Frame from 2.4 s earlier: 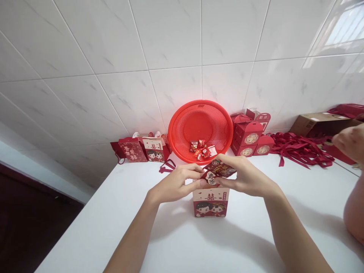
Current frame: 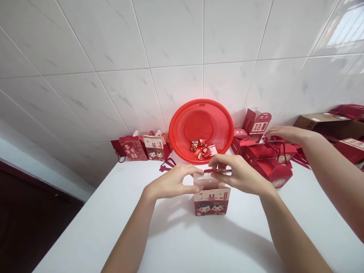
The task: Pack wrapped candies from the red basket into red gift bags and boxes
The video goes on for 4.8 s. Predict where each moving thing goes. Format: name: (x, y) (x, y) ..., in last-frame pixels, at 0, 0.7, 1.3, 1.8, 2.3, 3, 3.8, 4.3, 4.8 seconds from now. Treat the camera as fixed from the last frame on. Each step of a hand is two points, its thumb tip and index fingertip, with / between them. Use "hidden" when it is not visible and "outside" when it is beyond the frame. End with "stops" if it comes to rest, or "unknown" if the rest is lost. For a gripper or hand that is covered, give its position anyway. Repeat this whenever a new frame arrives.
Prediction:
red and cream gift box with cartoon couple: (212, 199) (211, 200) (212, 201) (213, 199) (209, 194) (207, 184) (206, 181) stops
handful of red wrapped candies: (216, 172) (211, 178) (212, 185) hidden hidden hidden hidden hidden hidden
left hand: (203, 190)/(206, 177) (204, 191)/(208, 180) (203, 192)/(206, 178) (204, 193)/(208, 174) (200, 175)/(205, 177) (194, 167)/(200, 170) (192, 169)/(200, 170) (199, 174)/(201, 175) (198, 169)/(202, 171)
right hand: (213, 173)/(212, 172) (211, 176)/(206, 180) (218, 185)/(219, 193) (223, 171)/(219, 170) (220, 178)/(215, 169) (223, 172)/(217, 170) (226, 169)/(224, 171) (224, 168)/(220, 172) (217, 167)/(223, 173)

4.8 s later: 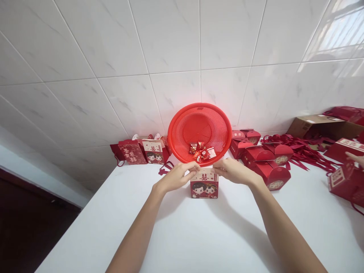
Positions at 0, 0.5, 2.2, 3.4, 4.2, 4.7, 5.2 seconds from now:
red and cream gift box with cartoon couple: (204, 184) (204, 183) (287, 158) (294, 160) stops
red and cream gift box with cartoon couple: (153, 152) (153, 152) (153, 152) (154, 151) (187, 161) (212, 181) (211, 178)
left hand: (196, 171)/(200, 174) (197, 171)/(188, 179) (180, 161)/(181, 160) (152, 147)/(153, 143) (179, 156)/(181, 158) (202, 171)/(207, 173) (202, 169)/(209, 169)
right hand: (215, 169)/(222, 175) (212, 172)/(223, 174) (289, 151)/(293, 158) (246, 160)/(240, 156) (228, 172)/(220, 167) (212, 178)/(211, 176) (221, 166)/(223, 175)

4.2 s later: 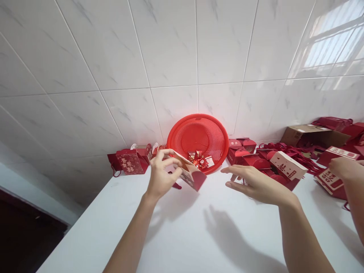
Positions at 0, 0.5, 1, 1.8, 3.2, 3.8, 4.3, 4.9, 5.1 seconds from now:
red and cream gift box with cartoon couple: (187, 171) (211, 192) (210, 189) (209, 208) stops
left hand: (178, 166)/(180, 168) (200, 181)/(206, 183) (201, 179)/(208, 179) (201, 188)/(207, 180) (206, 188)/(210, 184) (209, 190)/(212, 184) stops
right hand: (226, 182)/(218, 176) (211, 188)/(210, 186) (219, 176)/(221, 185) (218, 184)/(213, 183) (216, 187)/(219, 189) (214, 188)/(219, 190) (213, 188)/(220, 188) (208, 163)/(208, 163) (199, 163)/(201, 160)

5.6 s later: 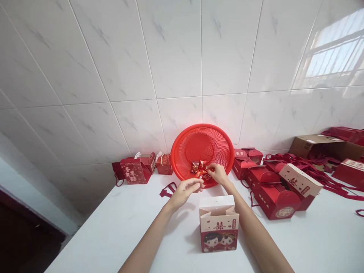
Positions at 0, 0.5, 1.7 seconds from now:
bunch of red and gold wrapped candies: (203, 174) (207, 180) (211, 190)
left hand: (202, 183)/(205, 183) (207, 179)/(208, 177) (213, 186)/(213, 191)
right hand: (205, 168)/(206, 166) (212, 176)/(211, 178) (212, 180)/(210, 187)

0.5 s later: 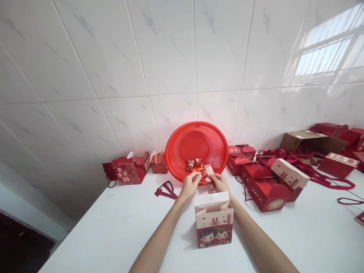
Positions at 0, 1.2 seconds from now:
bunch of red and gold wrapped candies: (203, 178) (206, 187)
left hand: (203, 177)/(203, 175) (208, 184)/(208, 189)
right hand: (207, 174)/(207, 176) (208, 178)/(205, 185)

